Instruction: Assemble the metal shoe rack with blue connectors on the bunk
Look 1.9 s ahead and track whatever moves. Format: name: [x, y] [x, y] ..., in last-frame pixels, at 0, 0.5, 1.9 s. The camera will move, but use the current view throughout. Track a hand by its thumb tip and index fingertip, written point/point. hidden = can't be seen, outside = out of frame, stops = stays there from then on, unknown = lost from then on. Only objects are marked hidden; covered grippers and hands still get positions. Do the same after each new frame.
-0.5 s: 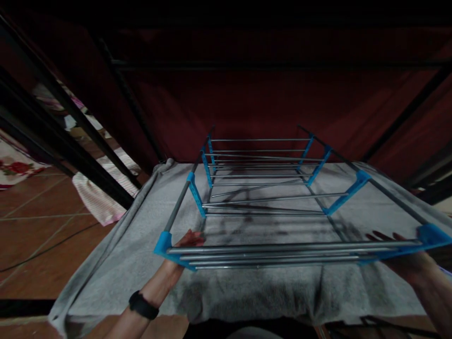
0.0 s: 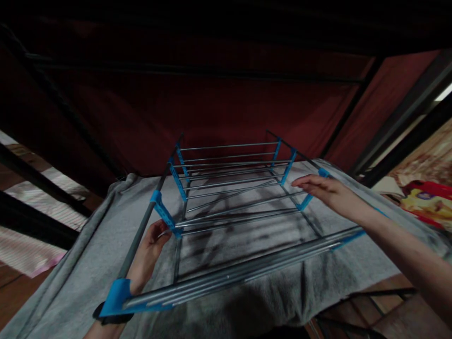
metal shoe rack with blue connectors: [237, 212] [235, 209] [241, 204]
left hand: [173, 230]/[170, 222] [178, 220]/[173, 213] [177, 216]/[175, 215]
right hand: [304, 188]/[294, 187] [231, 215]/[226, 215] [211, 215]/[214, 218]

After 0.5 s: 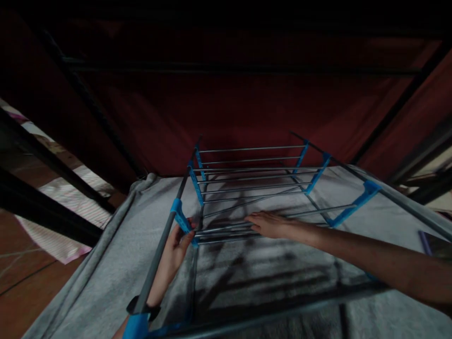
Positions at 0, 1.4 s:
right hand: [252, 228]/[246, 226] [232, 227]/[235, 230]

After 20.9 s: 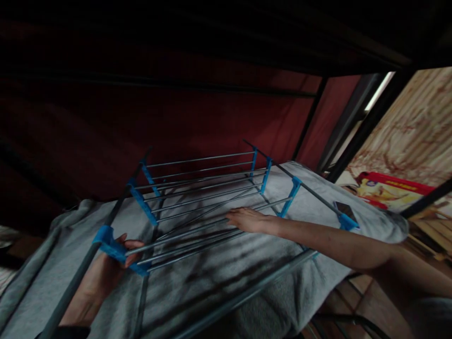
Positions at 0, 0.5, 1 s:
right hand: [228, 224]/[229, 225] [245, 218]/[240, 216] [282, 212]/[284, 213]

